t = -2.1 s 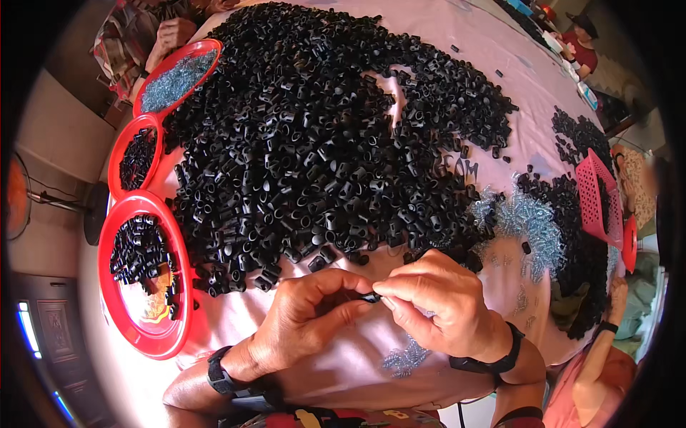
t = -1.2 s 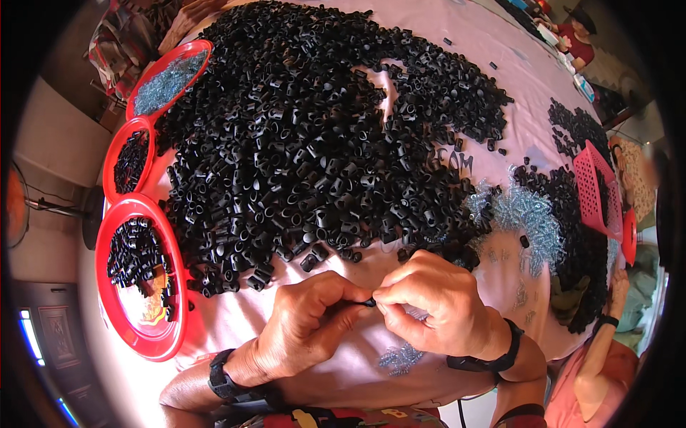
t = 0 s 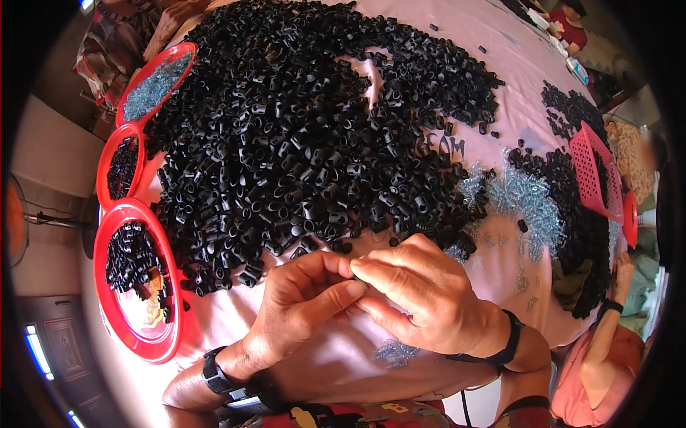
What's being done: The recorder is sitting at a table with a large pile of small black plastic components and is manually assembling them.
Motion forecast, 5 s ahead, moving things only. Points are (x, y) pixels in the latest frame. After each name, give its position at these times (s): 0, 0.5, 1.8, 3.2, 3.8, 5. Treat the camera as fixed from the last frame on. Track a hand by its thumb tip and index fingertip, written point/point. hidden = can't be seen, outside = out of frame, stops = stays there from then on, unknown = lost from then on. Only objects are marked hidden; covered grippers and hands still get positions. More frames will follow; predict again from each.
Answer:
black plastic housing: (357, 279) (366, 287) (378, 287) hidden hidden hidden
left hand: (354, 284)/(358, 271) (356, 293)/(374, 279) (345, 279)/(372, 288) (108, 271)/(122, 251) (335, 294)/(348, 266) (360, 285)/(390, 245)
right hand: (367, 297)/(354, 258) (361, 305)/(349, 253) (368, 299)/(369, 257) (416, 237)/(413, 229) (412, 252)/(405, 240) (415, 235)/(419, 232)

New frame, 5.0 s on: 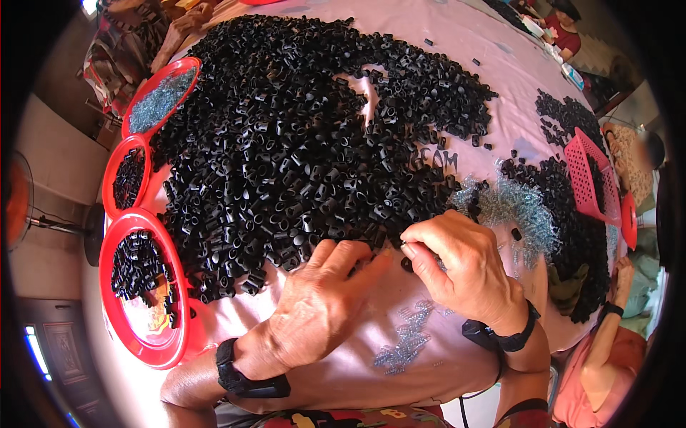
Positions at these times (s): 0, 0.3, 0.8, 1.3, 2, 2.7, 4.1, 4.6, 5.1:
black plastic housing: hidden hidden (361, 284) (367, 281) (329, 253) (369, 282) (367, 287) (368, 293) (366, 283)
small metal spring: (406, 244) (408, 237) (396, 260) (379, 283) hidden hidden hidden hidden hidden
left hand: (358, 294)/(385, 255) (384, 289)/(409, 257) (357, 279)/(368, 259) (347, 277)/(364, 265) (309, 250)/(335, 242) (352, 281)/(369, 272) (365, 302)/(368, 278) (366, 306)/(367, 290) (367, 293)/(366, 278)
right hand: (409, 245)/(413, 242) (415, 237)/(419, 235) (406, 260)/(395, 246) (388, 287)/(379, 271) (396, 275)/(380, 257) (385, 280)/(376, 265) (387, 284)/(386, 278) (386, 293)/(382, 290) (383, 288)/(380, 277)

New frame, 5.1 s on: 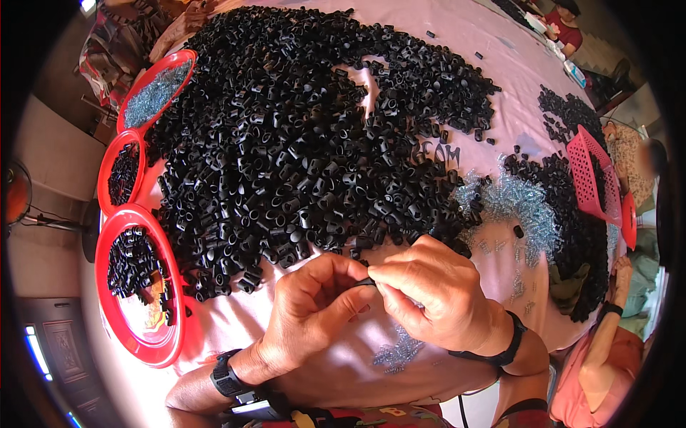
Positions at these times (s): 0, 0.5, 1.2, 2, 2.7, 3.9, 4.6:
black plastic housing: (366, 281) hidden hidden (379, 290) (380, 289) hidden hidden
left hand: (367, 292)/(366, 276) (365, 288)/(374, 276) (365, 293)/(383, 274) (365, 297)/(386, 291) (361, 287)/(393, 296) (122, 264)/(143, 241) (351, 291)/(369, 268)
right hand: (383, 286)/(381, 276) (382, 293)/(366, 264) (371, 307)/(360, 259) (373, 300)/(373, 262) (366, 301)/(374, 260) (418, 253)/(426, 251) (411, 272)/(410, 265)

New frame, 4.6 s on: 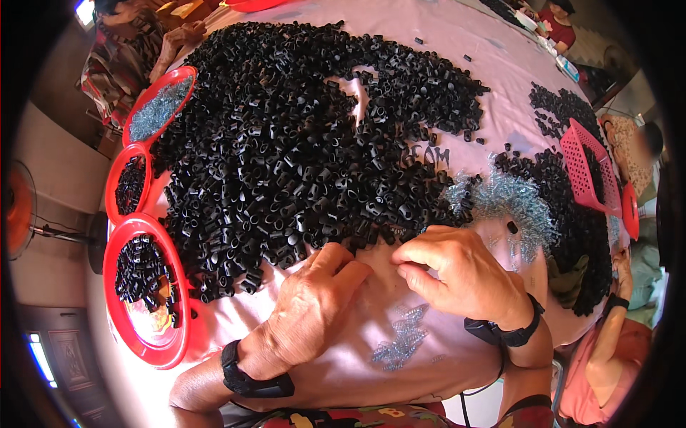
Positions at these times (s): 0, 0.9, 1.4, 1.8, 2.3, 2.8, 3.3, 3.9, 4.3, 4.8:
black plastic housing: hidden hidden hidden hidden (342, 260) (351, 258) (367, 275) (367, 275) (369, 271) (360, 260)
small metal spring: hidden (390, 256) (389, 255) (382, 263) (380, 264) (377, 264) (373, 272) hidden hidden hidden
left hand: (349, 292)/(366, 269) (321, 258)/(336, 234) (335, 279)/(348, 246) (334, 274)/(343, 251) (335, 272)/(341, 249) (339, 275)/(343, 252) (361, 285)/(361, 266) (360, 282)/(370, 262) (357, 278)/(370, 263) (348, 264)/(359, 249)
right hand: (405, 270)/(404, 264) (396, 259)/(392, 251) (396, 257)/(391, 249) (393, 265)/(386, 256) (392, 263)/(384, 257) (388, 263)/(383, 254) (381, 272)/(373, 258) (376, 283)/(373, 268) (383, 274)/(378, 263) (387, 276)/(381, 268)

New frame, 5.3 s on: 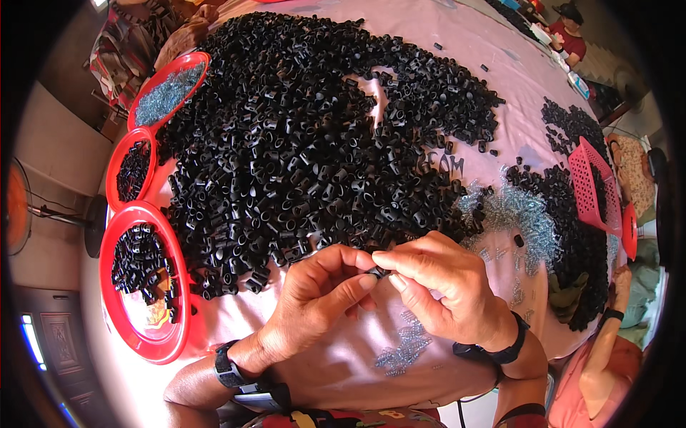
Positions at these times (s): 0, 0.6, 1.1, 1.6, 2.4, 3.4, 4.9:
black plastic housing: (377, 272) (379, 276) (380, 283) (379, 287) hidden (386, 284) hidden
left hand: (368, 280)/(374, 265) (371, 285)/(375, 265) (372, 293)/(374, 278) (366, 295)/(373, 283) (374, 281)/(380, 269) (372, 278)/(390, 277) (186, 253)/(226, 249)
right hand: (393, 276)/(379, 254) (398, 271)/(391, 257) (398, 283)/(397, 279) (394, 286)/(396, 283) (384, 296)/(378, 259) (383, 296)/(381, 254) (374, 312)/(369, 272)

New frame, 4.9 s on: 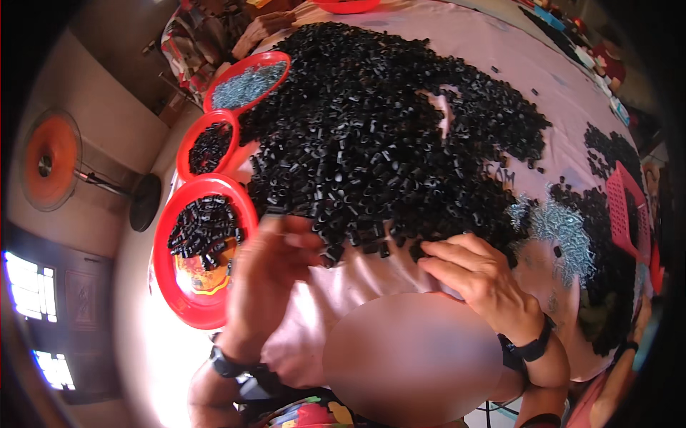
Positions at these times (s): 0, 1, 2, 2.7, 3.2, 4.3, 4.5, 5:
black plastic housing: hidden hidden hidden hidden (406, 246) (422, 258) (425, 261) (433, 268)
small metal spring: hidden hidden (454, 268) (441, 279) (446, 266) hidden hidden hidden
left hand: (265, 221)/(302, 224) (374, 329)/(369, 315) outside (388, 250)/(401, 222) (395, 254)/(410, 234) (419, 268)/(424, 249) (420, 271)/(427, 254) (425, 282)/(431, 266)
right hand: (426, 300)/(427, 260) (455, 307)/(468, 302) (461, 271)/(460, 267) (447, 280)/(454, 275) (451, 272)/(457, 264) (447, 274)/(447, 265) (451, 273)/(449, 263) (447, 270)/(443, 250)

